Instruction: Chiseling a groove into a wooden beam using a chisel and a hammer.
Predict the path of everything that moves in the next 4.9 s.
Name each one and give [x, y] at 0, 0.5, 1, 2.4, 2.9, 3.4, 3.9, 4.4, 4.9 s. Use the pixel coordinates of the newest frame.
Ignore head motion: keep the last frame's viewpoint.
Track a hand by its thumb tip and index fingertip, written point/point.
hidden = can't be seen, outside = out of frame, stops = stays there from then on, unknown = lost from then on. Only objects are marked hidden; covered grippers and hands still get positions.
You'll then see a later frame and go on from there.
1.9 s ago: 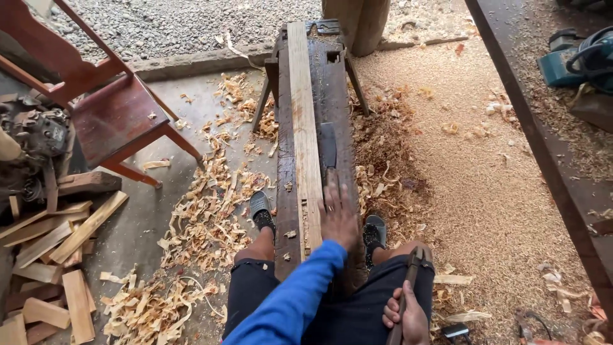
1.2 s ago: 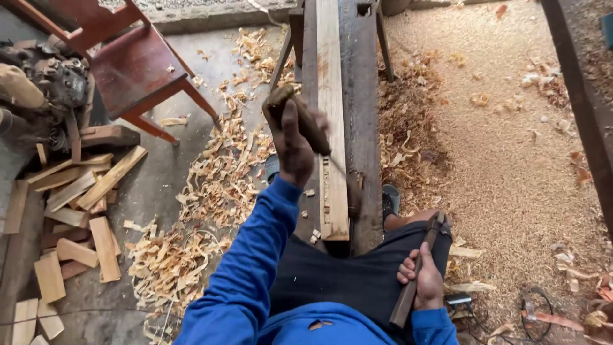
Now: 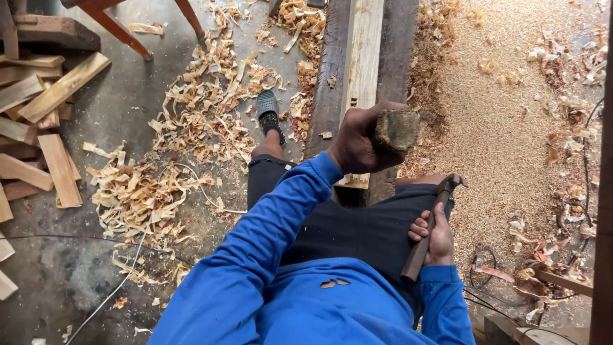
claw hammer with wooden handle: [430, 225] [430, 223] [461, 205] [448, 206] [441, 259] [428, 259] [428, 253] [425, 245] [425, 240]
wide chisel with wooden handle: [388, 136] [394, 139] [395, 130] [384, 118] [387, 131] [379, 120] [393, 123] [401, 118] [377, 105]
left hand: [407, 154]/[407, 113] [408, 155]/[411, 114] [416, 148]/[418, 115] [402, 119]/[399, 105] [408, 144]/[409, 112] [403, 134]/[398, 107] [410, 138]/[409, 102] [422, 132]/[416, 92] [399, 124]/[396, 90]
right hand: [444, 204]/[427, 215] [442, 201]/[426, 213] [471, 194]/[451, 205] [434, 209]/[434, 217] [444, 255]/[426, 262] [433, 249]/[414, 258] [430, 243]/[414, 255] [428, 235]/[412, 247] [428, 232]/[414, 245]

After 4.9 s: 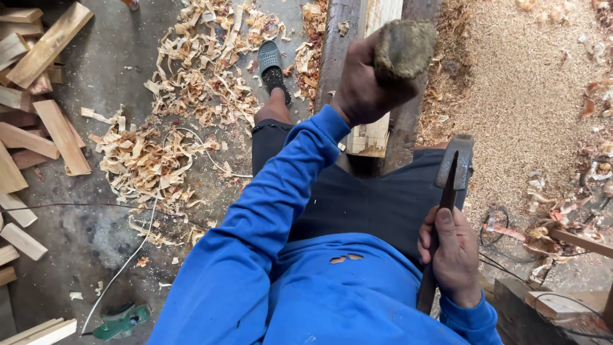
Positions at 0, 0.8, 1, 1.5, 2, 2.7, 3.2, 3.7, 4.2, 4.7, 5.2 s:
claw hammer with wooden handle: [442, 218] [442, 216] [443, 218] [446, 219] [439, 218] [438, 217] [512, 229] [491, 212] [489, 219] [454, 217] [434, 211]
wide chisel with wooden handle: [397, 63] [402, 52] [380, 51] [356, 96] [368, 117] [477, 112] [428, 149] [422, 151] [412, 152] [343, 76] [325, 137]
left hand: [424, 89]/[423, 43] [429, 75]/[406, 1] [415, 75]/[395, 25] [393, 110]/[387, 82] [402, 117]/[389, 95] [489, 135]/[499, 100] [477, 169]/[481, 150] [468, 161]/[471, 151] [457, 168]/[459, 152] [393, 82]/[387, 67] [365, 128]/[360, 112]
right hand: [446, 212]/[428, 222] [449, 206]/[428, 216] [449, 209]/[428, 218] [449, 214]/[427, 223] [442, 215]/[421, 224] [442, 208]/[423, 217] [536, 225]/[497, 226] [516, 200]/[484, 207] [503, 204]/[475, 214] [470, 203]/[444, 211] [440, 199]/[420, 209]

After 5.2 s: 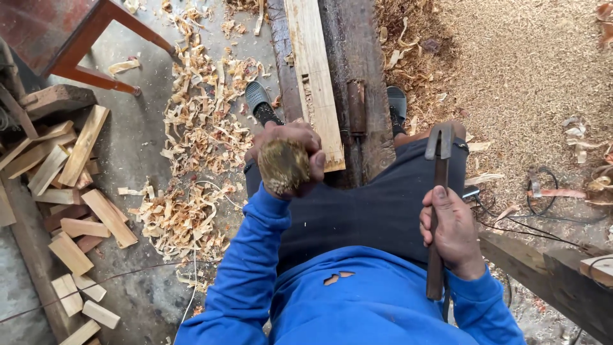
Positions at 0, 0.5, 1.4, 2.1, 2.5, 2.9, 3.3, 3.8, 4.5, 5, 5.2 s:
claw hammer with wooden handle: [439, 203] [438, 206] [436, 206] [437, 204] [437, 204] [489, 176] [491, 185] [478, 178] [366, 208] [372, 204] [372, 203]
wide chisel with wooden handle: [286, 165] [293, 179] [293, 166] [304, 155] [318, 133] [325, 147] [287, 139] [349, 121] [304, 161] [305, 154] [307, 154]
left hand: [322, 147]/[309, 135] [327, 164]/[316, 159] [325, 153]/[315, 142] [334, 140]/[323, 125] [345, 133]/[326, 112] [355, 149]/[338, 132] [317, 134]/[311, 124] [372, 129]/[369, 111] [323, 177]/[311, 157] [325, 174]/[315, 152] [327, 173]/[314, 152]
right hand: [440, 190]/[425, 204] [439, 191]/[424, 206] [436, 189]/[422, 205] [437, 189]/[423, 205] [436, 192]/[421, 207] [490, 201]/[457, 198] [497, 220]/[455, 209] [480, 217]/[444, 207] [368, 184]/[350, 178] [373, 177]/[357, 178] [375, 178]/[362, 177]

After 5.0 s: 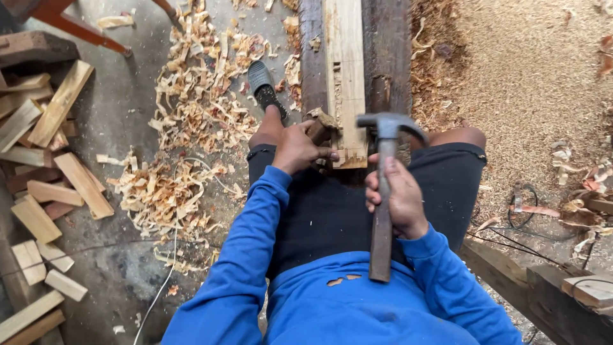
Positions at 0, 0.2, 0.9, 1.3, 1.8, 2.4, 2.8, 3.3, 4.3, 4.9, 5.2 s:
claw hammer with wooden handle: [385, 190] [386, 188] [379, 186] [419, 192] [428, 200] [420, 193] [421, 189] [423, 182] [431, 189] [443, 216] [459, 251]
wide chisel with wooden handle: [319, 132] [320, 131] [318, 128] [321, 119] [427, 16] [435, 40] [446, 20] outside stops
narrow chisel with wooden handle: [380, 100] [380, 100] [380, 100] [380, 100] hidden hidden hidden hidden [336, 154] [359, 230] [360, 226]
left hand: [337, 155]/[326, 132] [339, 155]/[325, 131] [338, 152]/[324, 130] [347, 132]/[329, 104] [409, 73]/[417, 64] [427, 63]/[436, 36] [431, 29]/[418, 13] [403, 47]/[383, 14] [369, 162]/[353, 148] [372, 278]/[377, 271] [379, 275]/[382, 268]
right hand: [391, 162]/[372, 162] [393, 163]/[377, 161] [383, 159]/[370, 163] [421, 165]/[408, 165] [442, 174]/[423, 172] [431, 168]/[416, 167] [433, 164]/[417, 163] [434, 157]/[418, 157] [443, 162]/[427, 164] [449, 191]/[431, 187] [451, 243]/[449, 222]

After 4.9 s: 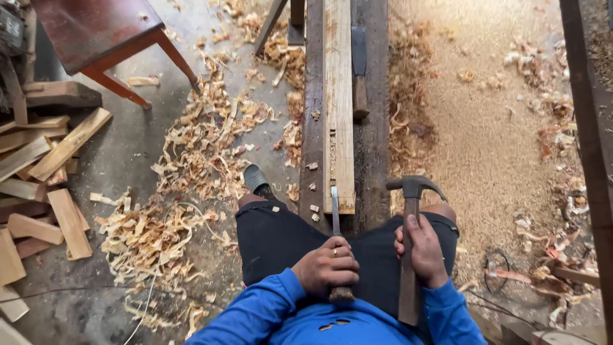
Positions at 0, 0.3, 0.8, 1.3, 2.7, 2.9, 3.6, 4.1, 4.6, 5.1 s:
claw hammer with wooden handle: [411, 244] [425, 262] [416, 279] [415, 330] [393, 298] [389, 295] [384, 289] [386, 288] [386, 330] [377, 329]
narrow chisel with wooden handle: [338, 247] [339, 241] [339, 215] [343, 217] [320, 181] [333, 213] [334, 232] [342, 225] [341, 221] [344, 226]
left hand: [350, 289]/[354, 280] [356, 282]/[359, 273] [361, 242]/[357, 234] [368, 234]/[359, 234] [351, 173]/[339, 173] [352, 234]/[347, 229] [343, 267]/[345, 250] [354, 255]/[359, 246] [353, 252]/[355, 241] [354, 259]/[359, 246]
right hand: [413, 220]/[400, 219] [417, 254]/[414, 239] [405, 282]/[408, 264] [387, 318]/[398, 298] [382, 299]/[392, 290] [380, 299]/[391, 289] [378, 299]/[392, 284] [378, 294]/[392, 280] [364, 328]/[387, 300] [363, 316]/[378, 294]

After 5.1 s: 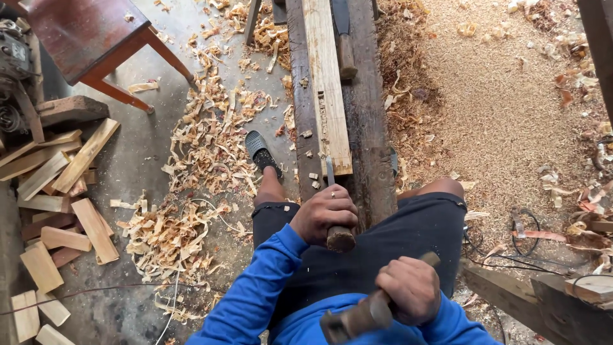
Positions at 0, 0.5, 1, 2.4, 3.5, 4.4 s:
claw hammer with wooden handle: [378, 305] [391, 293] [376, 254] [378, 293] [408, 240] [401, 204]
narrow chisel with wooden handle: [335, 206] [336, 206] [334, 202] [333, 199] [311, 106] [308, 116]
left hand: [351, 238]/[354, 225] [351, 236]/[354, 226] [351, 235]/[354, 227] [349, 231]/[353, 222] [334, 115]/[321, 95] [320, 110]/[311, 112]
right hand: [363, 294]/[377, 271] [364, 299]/[383, 277] [363, 278]/[376, 259] [366, 274]/[377, 263] [408, 247]/[421, 247] [394, 208]/[410, 208]

